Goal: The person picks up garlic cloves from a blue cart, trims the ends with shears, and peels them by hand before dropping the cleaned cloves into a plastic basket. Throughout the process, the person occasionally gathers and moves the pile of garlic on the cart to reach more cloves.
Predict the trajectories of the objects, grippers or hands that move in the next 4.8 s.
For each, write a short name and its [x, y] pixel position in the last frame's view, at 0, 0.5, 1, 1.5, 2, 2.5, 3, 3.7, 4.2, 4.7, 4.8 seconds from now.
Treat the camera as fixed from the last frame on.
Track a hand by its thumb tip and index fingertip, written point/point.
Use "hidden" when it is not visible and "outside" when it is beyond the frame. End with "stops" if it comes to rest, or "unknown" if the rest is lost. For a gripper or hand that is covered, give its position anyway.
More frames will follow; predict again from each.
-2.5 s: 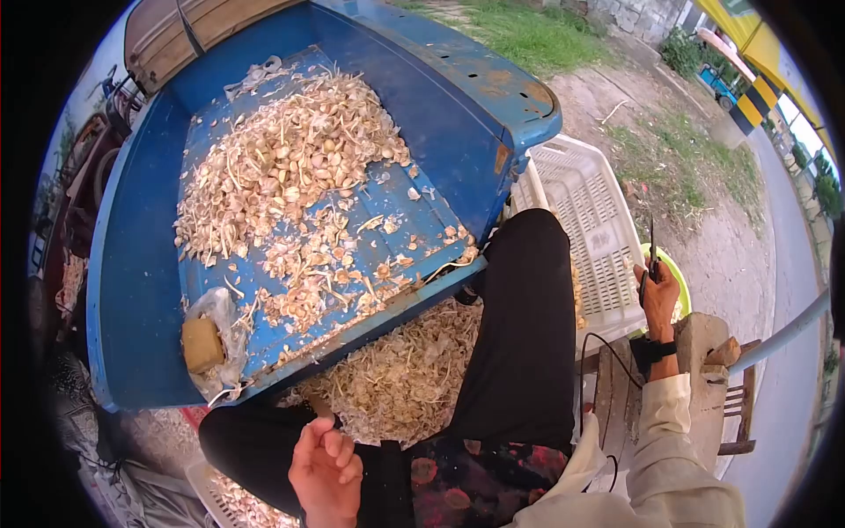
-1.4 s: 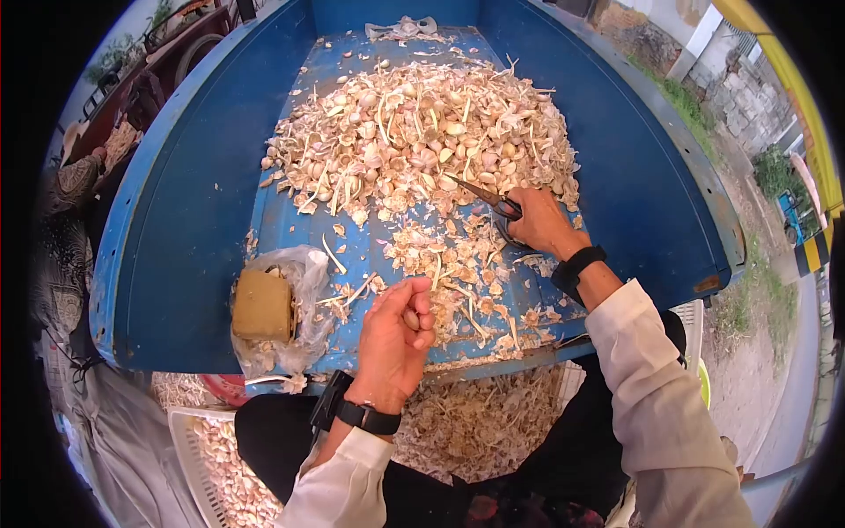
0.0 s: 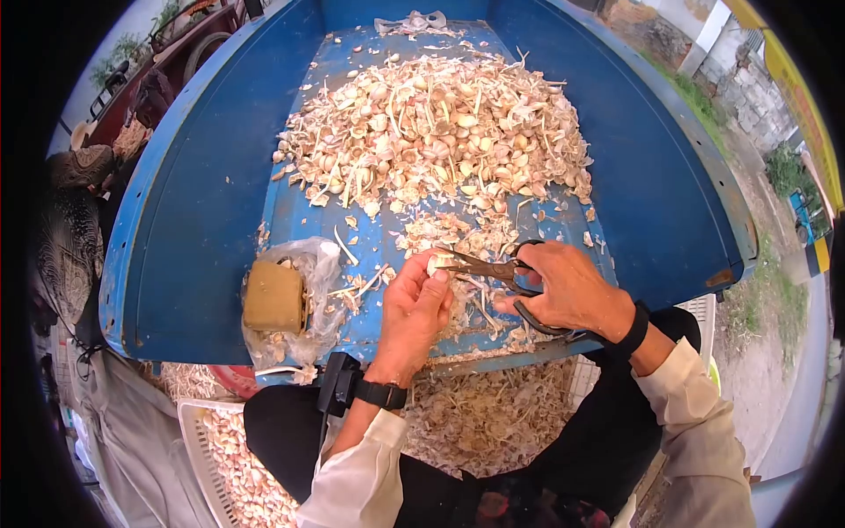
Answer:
dark metal shears: [491, 269] [489, 227] [409, 191] [450, 234] [463, 277] [433, 161] [425, 189] [414, 199] [443, 184] [354, 226] [345, 240]
handful of garlic cloves: [437, 268] [436, 281] [416, 317] [403, 285] [402, 287] [415, 302] [411, 291] [399, 272] [397, 275] [338, 297] [346, 298]
left hand: [445, 269]/[449, 257] [440, 277]/[443, 266] [392, 273]/[414, 297] [412, 272]/[412, 257] [416, 271]/[426, 260] [404, 264]/[418, 269] [403, 251]/[414, 249] [374, 243]/[400, 243] [393, 245]/[404, 241] [316, 268]/[327, 263] [322, 278]/[329, 274]
right hand: [502, 310]/[536, 279] [473, 262]/[499, 265] [421, 201]/[431, 192] [430, 268]/[461, 257] [461, 310]/[497, 288] [458, 171]/[457, 168] [445, 200]/[446, 196] [411, 231]/[415, 215] [445, 205]/[454, 199] [373, 242]/[383, 230] [362, 256]/[372, 242]

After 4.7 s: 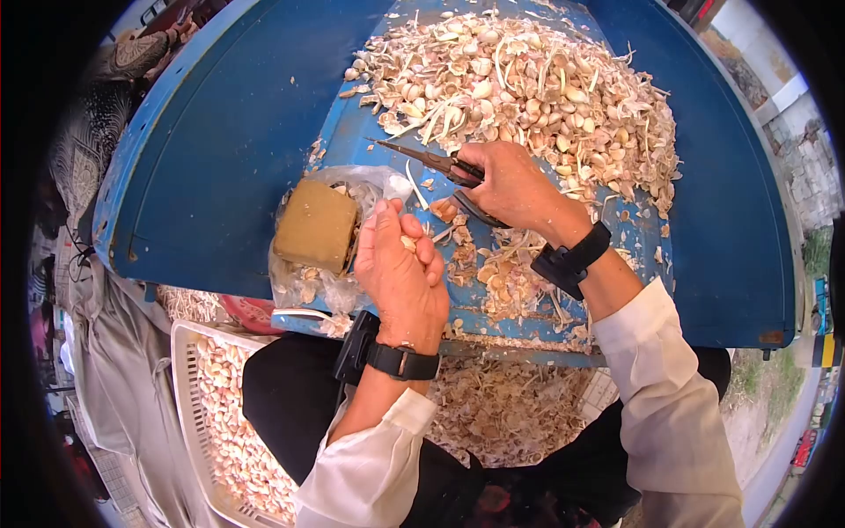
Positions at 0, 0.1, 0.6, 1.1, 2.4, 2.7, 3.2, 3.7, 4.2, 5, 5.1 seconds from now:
dark metal shears: [442, 165] [425, 179] [486, 172] [488, 188] [562, 151] [556, 150] [640, 171] [570, 184] [557, 276] [546, 170] [535, 186]
handful of garlic cloves: [409, 243] [418, 247] [435, 242] [458, 236] hidden hidden hidden hidden hidden hidden hidden
handful of garlic cloves: hidden hidden hidden hidden hidden hidden [604, 214] [507, 262] [493, 262] [491, 272] [491, 273]
left hand: [391, 202]/[405, 200] [395, 215]/[403, 214] [413, 219]/[441, 228] [460, 246]/[476, 206] [146, 378]/[159, 369] [220, 435]/[211, 429] [469, 315]/[498, 303] [506, 246]/[510, 227] [491, 233]/[498, 199] [465, 215]/[495, 209] [469, 218]/[502, 215]
right hand: [460, 190]/[474, 180] [440, 202]/[456, 189] [456, 210]/[473, 195] [465, 250]/[481, 222] [580, 179]/[586, 172] [582, 180]/[585, 173] [615, 213]/[617, 203] [558, 225]/[575, 213] [556, 324]/[593, 293] [530, 213]/[539, 196] [532, 215]/[538, 196]

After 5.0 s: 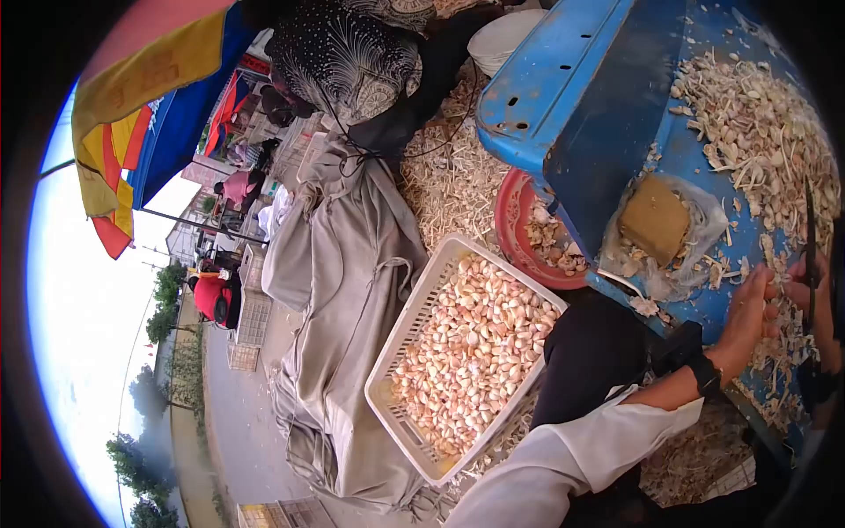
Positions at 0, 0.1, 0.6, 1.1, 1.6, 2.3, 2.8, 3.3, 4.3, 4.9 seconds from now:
dark metal shears: [809, 257] [803, 268] [824, 257] [813, 305] [796, 330] [800, 375] [798, 383] [806, 383] hidden hidden
handful of garlic cloves: [766, 318] [765, 319] [759, 323] [788, 307] [792, 324] [796, 353] [799, 354] [802, 372] hidden hidden
left hand: [760, 267]/[773, 271] [758, 270]/[774, 279] [770, 286]/[776, 289] [792, 307]/[796, 307] [795, 315]/[798, 321] [805, 359]/[806, 345] [805, 364]/[808, 349] [809, 383]/[814, 351] [816, 299]/[815, 290] [823, 296]/[822, 280]
right hand: [792, 286]/[800, 276] [795, 289]/[802, 276] [817, 275]/[823, 274] [796, 314]/[807, 311] [799, 337]/[811, 332] [786, 406]/[808, 397] [777, 421]/[799, 405] [790, 403]/[805, 404] unknown

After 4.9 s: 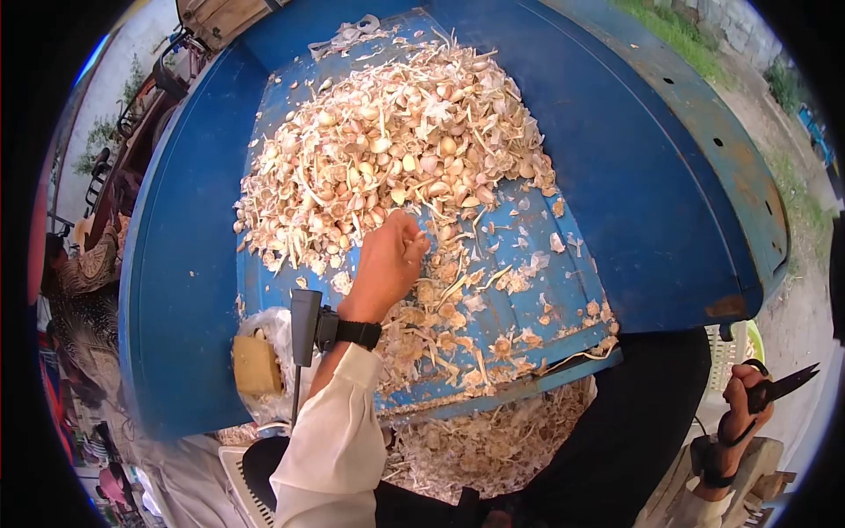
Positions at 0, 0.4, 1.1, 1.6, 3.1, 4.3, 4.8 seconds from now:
dark metal shears: [772, 389] [480, 228] [402, 208] [403, 317] [405, 272] [410, 182] [395, 220]
handful of garlic cloves: hidden [367, 322] [354, 317] [344, 314] hidden [370, 326] [371, 330]
left hand: [429, 243]/[414, 234] [344, 278]/[362, 298] [371, 289]/[378, 263] [340, 311]/[348, 296] [376, 308]/[390, 287] [339, 301]/[357, 305] [351, 296]/[369, 297]
right hand: [735, 382]/[743, 381] [476, 268]/[479, 243] [381, 264]/[397, 250] [408, 356]/[454, 318] [382, 316]/[427, 305] [419, 203]/[429, 198] [382, 247]/[398, 239]

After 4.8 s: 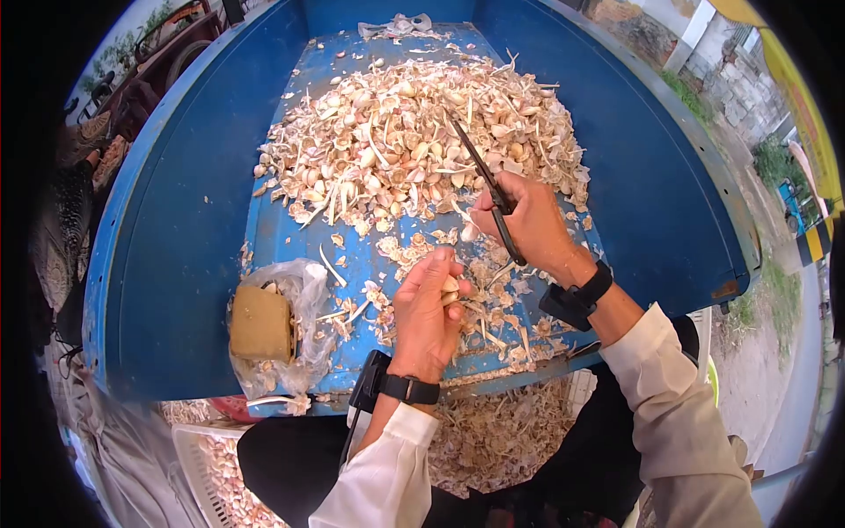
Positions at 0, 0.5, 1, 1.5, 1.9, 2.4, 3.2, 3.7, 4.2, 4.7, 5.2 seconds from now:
dark metal shears: [495, 191] [491, 238] [552, 189] [483, 174] [472, 199] [514, 199] [408, 209] [374, 207] [537, 181] [535, 195] [565, 274]
handful of garlic cloves: [449, 289] [448, 296] [440, 305] [443, 297] [449, 287] [457, 279] [428, 296] [413, 303] [430, 293] [225, 494] hidden
left hand: [439, 251]/[451, 257] [465, 286]/[468, 275] [424, 272]/[441, 271] [428, 255]/[445, 251] [428, 253]/[450, 255] [441, 250]/[457, 246] [406, 261]/[425, 273] [393, 271]/[407, 275] [412, 261]/[432, 259] [184, 473]/[196, 460] outside
right hand: [477, 212]/[490, 209] [474, 269]/[489, 260] [544, 207]/[555, 208] [486, 202]/[493, 199] [487, 215]/[495, 206] [532, 219]/[538, 213] [441, 219]/[441, 212] [411, 216]/[411, 207] [551, 199]/[558, 194] [544, 216]/[552, 211] [546, 305]/[557, 297]

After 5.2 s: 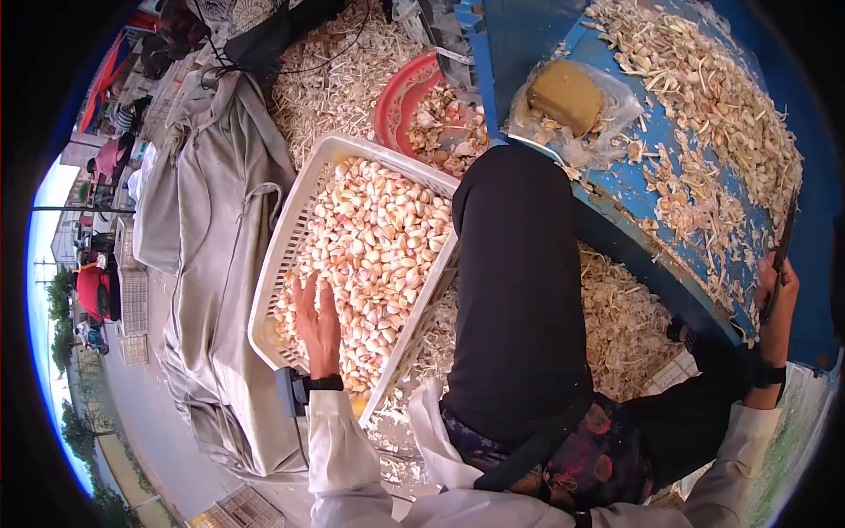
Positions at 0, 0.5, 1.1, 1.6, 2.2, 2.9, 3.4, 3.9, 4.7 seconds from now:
dark metal shears: [782, 251] [744, 276] [725, 323] [749, 326] [778, 266] [720, 329] [828, 362] hidden hidden
large pile of unpeeled garlic: [713, 92] [713, 92] [713, 92] [713, 92] [713, 92] [713, 92] [713, 92] [713, 92] [715, 120]
single garlic clove: hidden [715, 296] [707, 286] [410, 194] hidden hidden hidden hidden hidden
loose garlic skins and stems: [700, 211] [700, 211] [700, 211] [700, 211] [716, 216] [657, 300] hidden hidden hidden
left hand: [324, 287]/[314, 275] [725, 308]/[728, 291] [707, 297]/[708, 278] [420, 205]/[403, 189] [725, 194]/[721, 162] [682, 391]/[696, 365] [707, 270]/[709, 230] [721, 292]/[729, 249] [652, 17]/[642, 23]
right hand: [762, 260]/[767, 262] [729, 284]/[727, 293] [713, 350]/[736, 344] [732, 347]/[749, 349] [767, 271]/[777, 282] [712, 357]/[718, 342] unknown

